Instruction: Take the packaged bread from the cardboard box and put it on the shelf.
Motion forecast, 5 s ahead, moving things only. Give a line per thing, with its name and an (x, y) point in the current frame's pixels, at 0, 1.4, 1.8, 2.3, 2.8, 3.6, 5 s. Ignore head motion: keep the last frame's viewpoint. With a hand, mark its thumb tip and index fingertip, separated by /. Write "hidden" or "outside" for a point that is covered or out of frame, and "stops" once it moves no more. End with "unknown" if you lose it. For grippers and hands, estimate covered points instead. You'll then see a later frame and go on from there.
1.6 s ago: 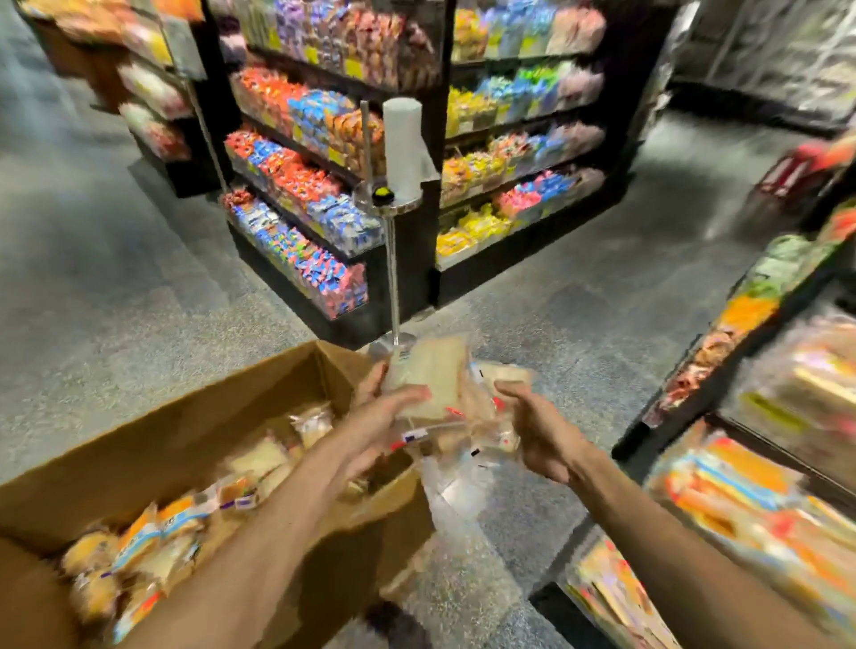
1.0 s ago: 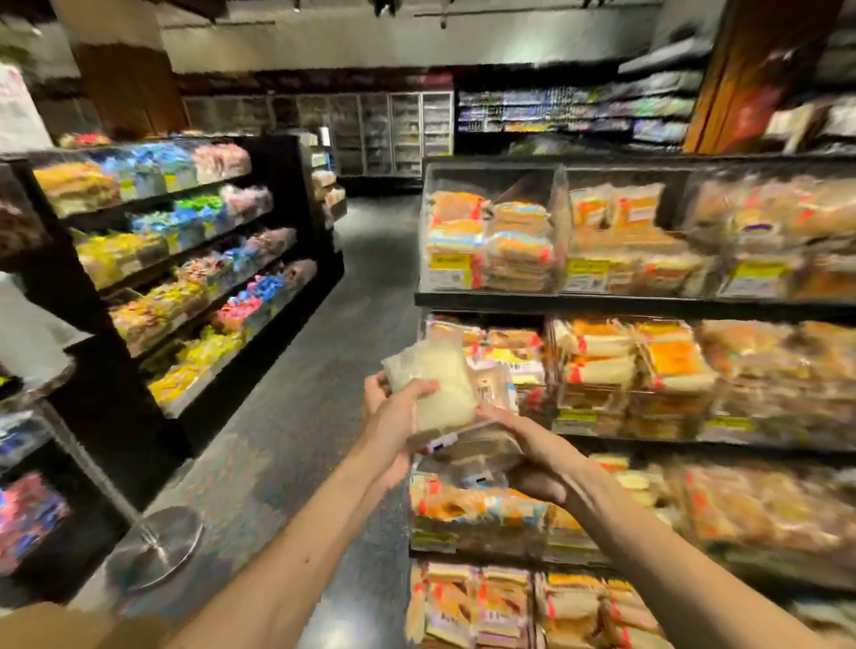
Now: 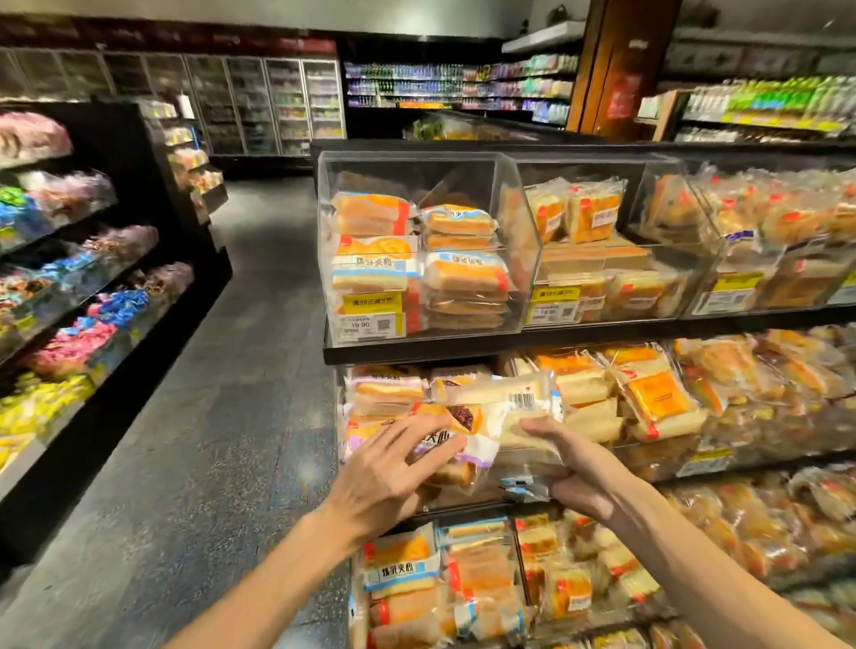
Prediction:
purple-label sandwich bread pack: (448, 442) (402, 433) (402, 433) (402, 433) hidden hidden hidden
blue-label sandwich bread pack: hidden (582, 363) (527, 300) (417, 192) (398, 189) (406, 167) hidden
blue-label sandwich bread pack: hidden hidden (539, 325) (540, 228) (541, 215) (513, 199) (392, 189)
left hand: (408, 458)/(455, 425) (571, 430)/(551, 352) (522, 338)/(472, 304) (381, 185)/(388, 193) (398, 183)/(388, 193) (438, 168)/(446, 206) (392, 198)/(371, 175)
right hand: (517, 433)/(508, 424) (565, 368)/(531, 372) (533, 339)/(505, 332) (536, 241)/(516, 237) (540, 221)/(523, 216) (514, 204)/(502, 190) (465, 203)/(455, 198)

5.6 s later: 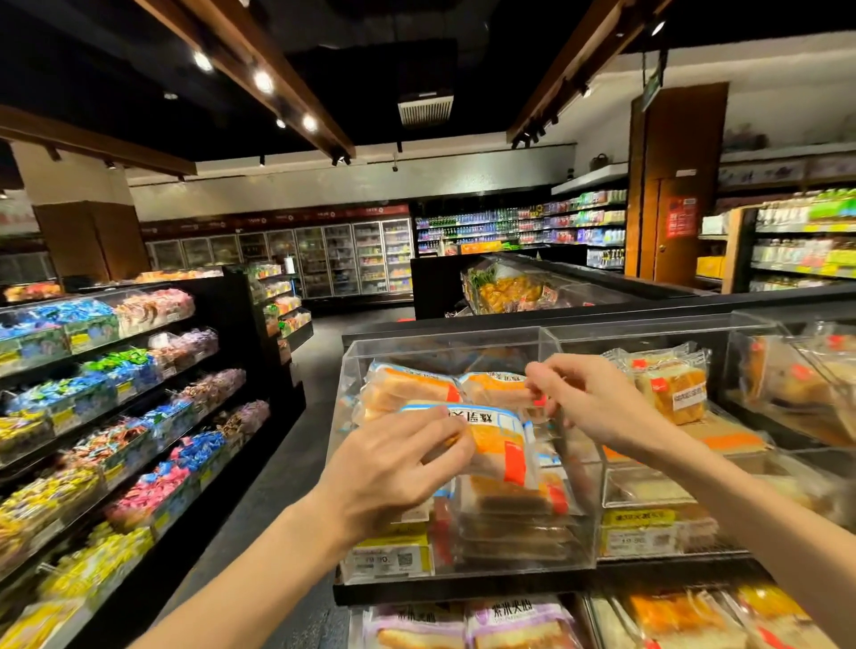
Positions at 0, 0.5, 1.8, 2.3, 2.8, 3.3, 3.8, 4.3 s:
blue-label sandwich bread pack: (471, 442) (418, 382) hidden hidden hidden hidden hidden hidden
left hand: (459, 437)/(464, 431) (408, 379)/(414, 383) outside unknown
right hand: (521, 371)/(523, 394) (462, 386)/(464, 383) outside unknown

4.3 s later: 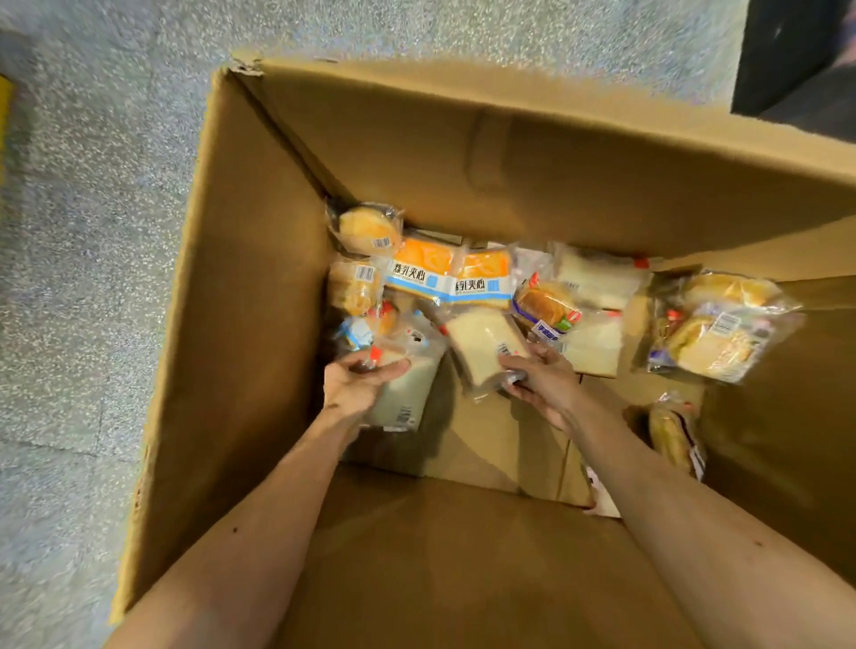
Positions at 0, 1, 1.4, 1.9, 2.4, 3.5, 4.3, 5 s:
blue-label sandwich bread pack: (486, 347) (650, 441) hidden hidden hidden hidden hidden hidden
blue-label sandwich bread pack: (405, 379) (581, 455) hidden hidden hidden hidden hidden hidden
blue-label sandwich bread pack: (368, 328) (491, 355) outside hidden hidden hidden hidden hidden
left hand: (410, 369)/(389, 363) (562, 412)/(530, 386) unknown
right hand: (498, 359)/(514, 350) (651, 492)/(661, 424) unknown

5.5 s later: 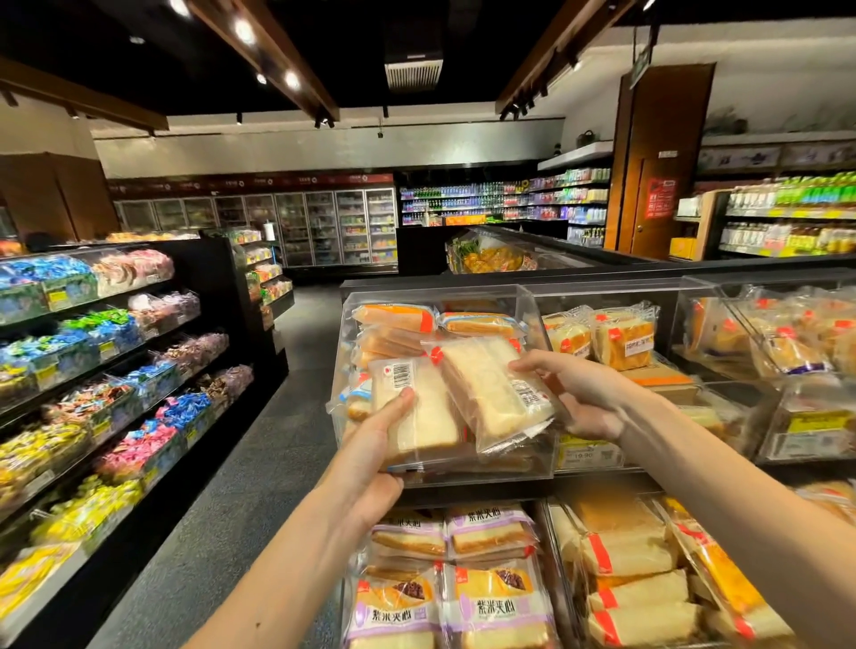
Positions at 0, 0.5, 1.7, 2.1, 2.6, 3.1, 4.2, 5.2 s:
blue-label sandwich bread pack: (492, 388) (476, 306) (477, 311) (489, 311) stops
blue-label sandwich bread pack: (417, 408) (407, 403) (421, 374) (439, 324) (491, 351) (487, 397) stops
blue-label sandwich bread pack: (356, 399) (343, 387) (362, 349) (378, 298) (383, 319) (385, 329) (381, 342) (381, 394)
left hand: (425, 399)/(419, 394) (406, 390)/(388, 387) (415, 360)/(394, 353) (415, 296)/(411, 305) (375, 311)/(384, 310) (379, 324)/(387, 320) (374, 338)/(382, 306) (304, 426)/(304, 428)
right hand: (508, 373)/(498, 373) (511, 322)/(490, 296) (486, 328)/(489, 315) (439, 347)/(444, 336) (524, 353)/(511, 332) (470, 384)/(480, 395) (415, 348)/(426, 345) (341, 469)/(347, 455)

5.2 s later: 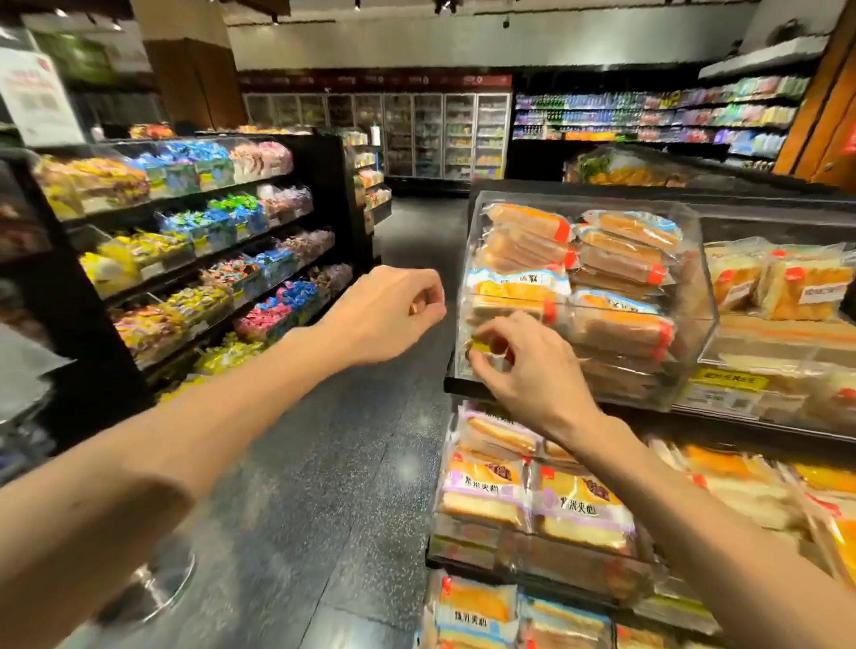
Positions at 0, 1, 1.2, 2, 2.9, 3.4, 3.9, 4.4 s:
right hand: (469, 352)/(473, 341) outside outside outside outside outside outside outside

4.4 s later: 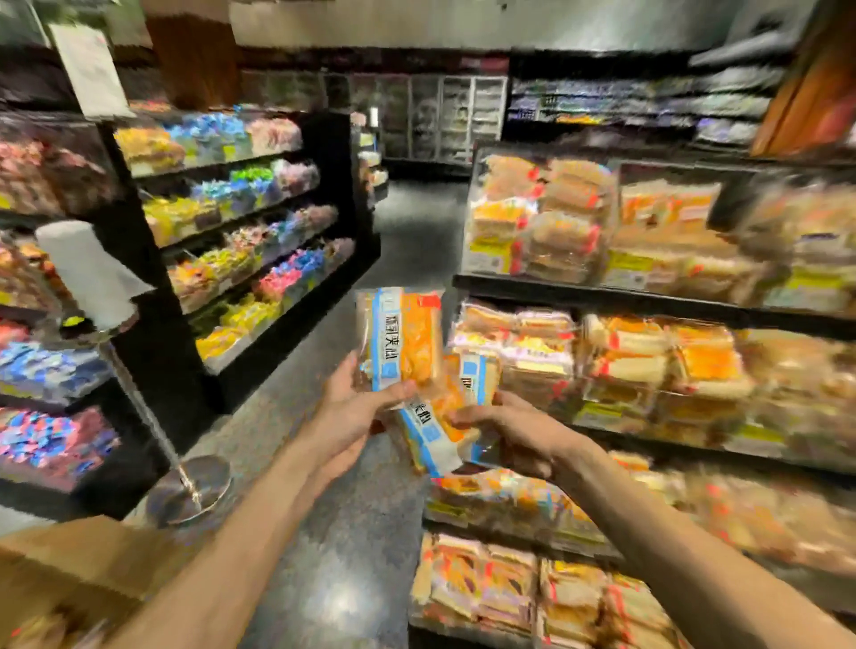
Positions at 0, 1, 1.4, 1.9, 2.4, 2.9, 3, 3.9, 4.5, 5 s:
blue-label sandwich bread pack: (401, 337) (564, 158) (582, 193) (567, 218) (567, 207) (566, 193) (566, 193) hidden hidden hidden
blue-label sandwich bread pack: (435, 426) (607, 233) (638, 215) (646, 194) (604, 177) (524, 186) (526, 182) (534, 151) (534, 151) hidden
blue-label sandwich bread pack: (472, 381) (648, 231) (677, 213) (681, 193) (618, 175) (604, 199) (605, 199) (585, 188) (589, 193) (573, 205)
blue-label sandwich bread pack: hidden hidden hidden hidden hidden (587, 231) (587, 231) (554, 192) (535, 189) (528, 177)
left hand: (414, 395)/(398, 357) (559, 166)/(548, 152) (581, 186)/(585, 176) (577, 197)/(582, 181) (562, 190)/(589, 179) (487, 207)/(501, 191) (510, 203)/(510, 183) (561, 187)/(563, 189) (531, 180)/(527, 178) (525, 172)/(520, 167)
right hand: (451, 430)/(447, 419) (622, 252)/(615, 256) (652, 236)/(643, 242) (656, 215)/(645, 221) (619, 181)/(596, 198) (618, 190)/(598, 203) (617, 189)/(599, 202) (593, 171)/(577, 188) (584, 181)/(587, 172) (569, 192)/(572, 195)

